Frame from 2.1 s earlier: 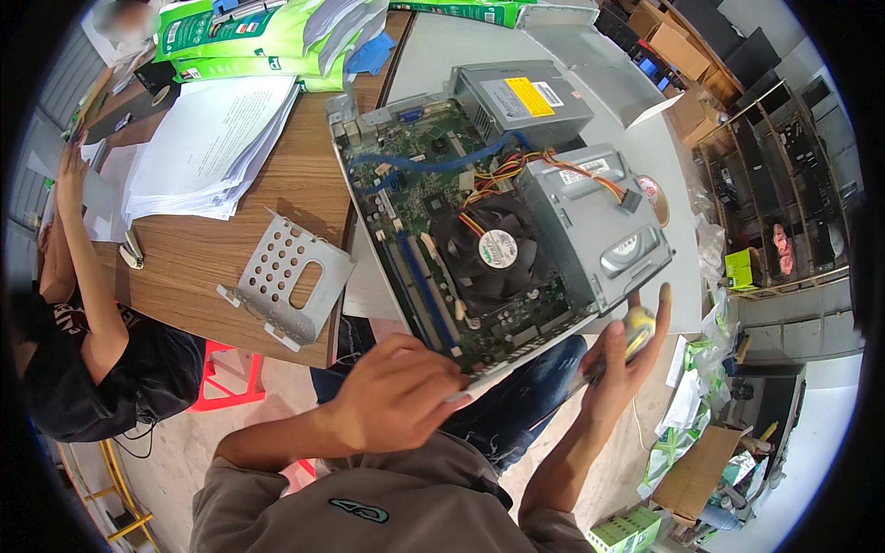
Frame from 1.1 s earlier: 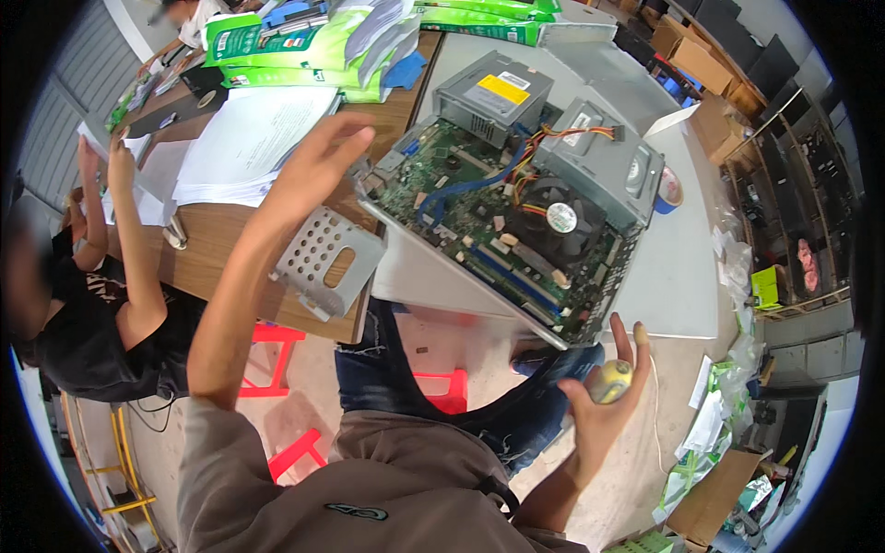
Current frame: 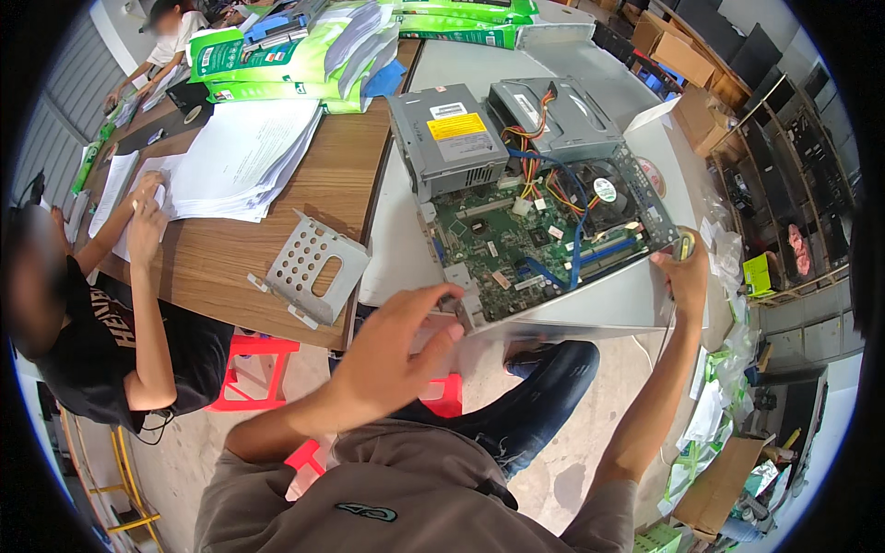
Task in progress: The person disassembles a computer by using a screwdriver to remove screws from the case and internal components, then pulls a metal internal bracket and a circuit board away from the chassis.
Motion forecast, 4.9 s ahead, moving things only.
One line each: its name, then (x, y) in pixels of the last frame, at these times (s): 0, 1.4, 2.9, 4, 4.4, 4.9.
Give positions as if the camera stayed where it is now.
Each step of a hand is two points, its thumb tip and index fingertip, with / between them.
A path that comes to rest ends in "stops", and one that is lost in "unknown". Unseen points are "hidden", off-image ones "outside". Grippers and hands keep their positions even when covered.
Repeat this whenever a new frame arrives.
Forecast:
open desktop computer chassis: (526, 194) (534, 215) stops
perforated metal drive bracket: (312, 270) (426, 300) (523, 282) (558, 212) (577, 246) (535, 244)
yellow-handled screwdriver: (680, 256) (676, 239) (673, 240) (693, 264) (632, 278) (605, 308)
left hand: (456, 332)/(459, 290) (376, 369)/(388, 358) (455, 264)/(470, 255) (583, 198)/(563, 155) (613, 231)/(593, 189) (487, 325)/(522, 309)
right hand: (654, 254)/(674, 231) (659, 218)/(663, 222) (658, 218)/(662, 223) (659, 241)/(680, 217) (582, 262)/(611, 241) (571, 289)/(584, 280)

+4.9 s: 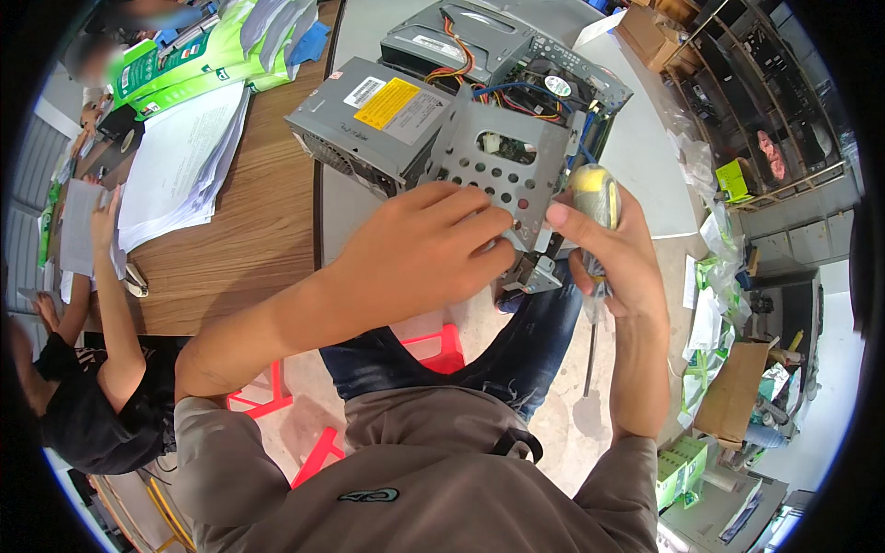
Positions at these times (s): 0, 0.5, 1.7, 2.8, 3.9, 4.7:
perforated metal drive bracket: (501, 166) (485, 203) (502, 212) (488, 200) (499, 179) (492, 195)
yellow-handled screwdriver: (593, 221) (571, 238) (591, 234) (592, 228) (578, 121) (554, 122)
left hand: (467, 265)/(502, 239) (449, 149)/(468, 107) (472, 137)/(509, 107) (480, 115)/(480, 110) (483, 121)/(499, 89) (475, 130)/(484, 114)
right hand: (551, 206)/(563, 196) (522, 233)/(542, 223) (544, 219)/(564, 215) (555, 215)/(575, 208) (564, 150)/(546, 127) (537, 149)/(527, 135)

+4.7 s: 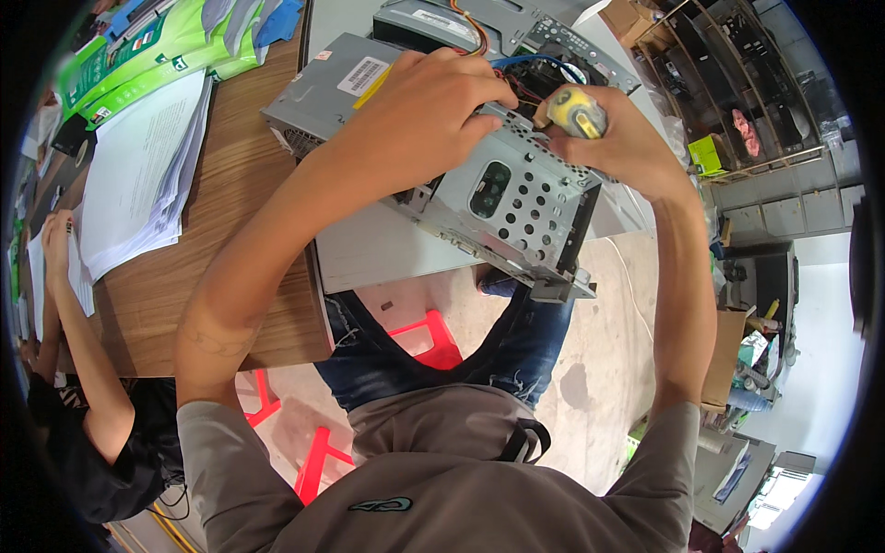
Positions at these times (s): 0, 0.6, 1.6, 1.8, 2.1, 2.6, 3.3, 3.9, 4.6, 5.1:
open desktop computer chassis: (470, 152) (470, 152) (470, 152) (470, 152) (470, 152) (470, 152) (470, 152) (470, 152) (530, 113) (523, 123)
perforated metal drive bracket: (514, 198) (511, 200) (549, 191) (536, 181) (554, 171) (458, 16) outside outside (569, 67) (543, 73)
yellow-handled screwdriver: (577, 116) (567, 123) (669, 188) (655, 192) (646, 163) (642, 164) (643, 164) (662, 192) (573, 240) (570, 241)
left hand: (493, 122)/(499, 103) (487, 120)/(498, 98) (512, 155)/(522, 125) (495, 254)/(517, 233) (508, 205)/(520, 191) outside (288, 2)/outside (286, 7)/outside (581, 14)/(563, 36) (568, 42)/(537, 16)
right hand: (558, 145)/(545, 128) (551, 150)/(543, 126) (631, 182)/(641, 172) (641, 164)/(638, 158) (641, 136)/(641, 134) (638, 139)/(643, 136) (636, 139)/(641, 135) (646, 169)/(659, 137) (551, 253)/(551, 198) (548, 256)/(550, 204)

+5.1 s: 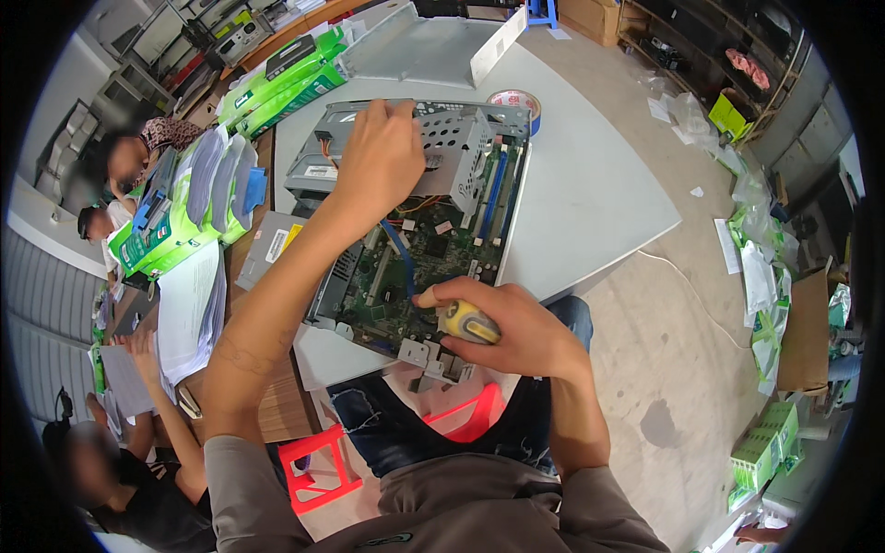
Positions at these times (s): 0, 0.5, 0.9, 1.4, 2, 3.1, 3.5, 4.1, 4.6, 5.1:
open desktop computer chassis: (408, 228) (412, 227) (409, 231) (418, 230) (400, 239) (380, 252) (352, 258) (341, 251) stops
perforated metal drive bracket: (445, 155) (466, 160) (472, 167) (476, 180) (462, 172) (450, 216) (450, 216) (450, 216) (382, 281) (372, 281)
yellow-handled screwdriver: (470, 324) (471, 321) (471, 321) (475, 321) (602, 208) (580, 240) (521, 380) (517, 318) (533, 226) (535, 230)
left hand: (433, 121)/(409, 108) (488, 149)/(467, 101) (490, 152)/(479, 107) (490, 144)/(478, 110) (476, 125)/(459, 95) (366, 422)/(357, 393) (263, 369)/(239, 319) (286, 345)/(272, 263) (346, 328)/(385, 237) (339, 324)/(375, 230)
right hand: (451, 343)/(431, 299) (452, 342)/(430, 299) (453, 337)/(434, 295) (453, 341)/(434, 298) (589, 184)/(588, 169) (551, 234)/(560, 219) (492, 377)/(511, 329) (492, 322)/(490, 277) (511, 218)/(507, 193) (512, 216)/(507, 192)

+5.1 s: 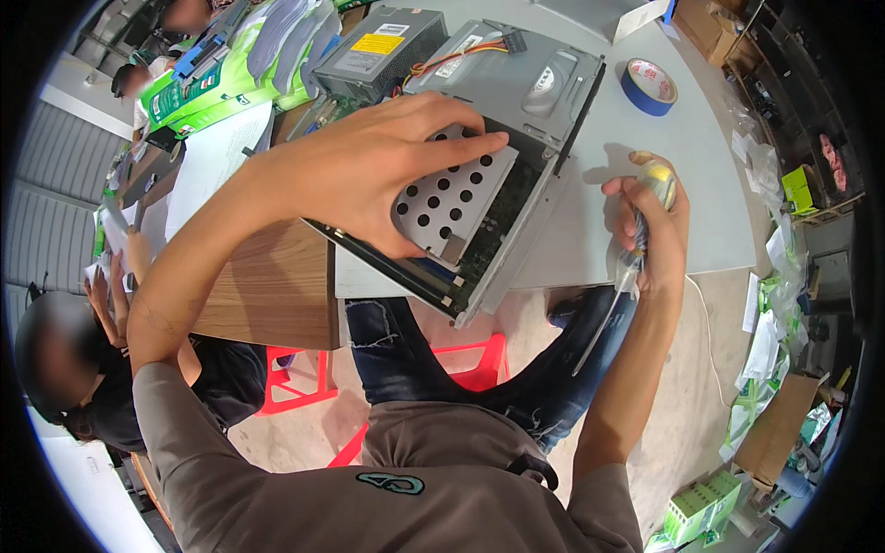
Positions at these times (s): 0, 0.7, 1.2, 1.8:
perforated metal drive bracket: (449, 194) (446, 174) (459, 178) (474, 199)
left hand: (407, 232)/(498, 136) (470, 160)/(416, 87) (488, 158)/(432, 87) (497, 177)/(486, 94)

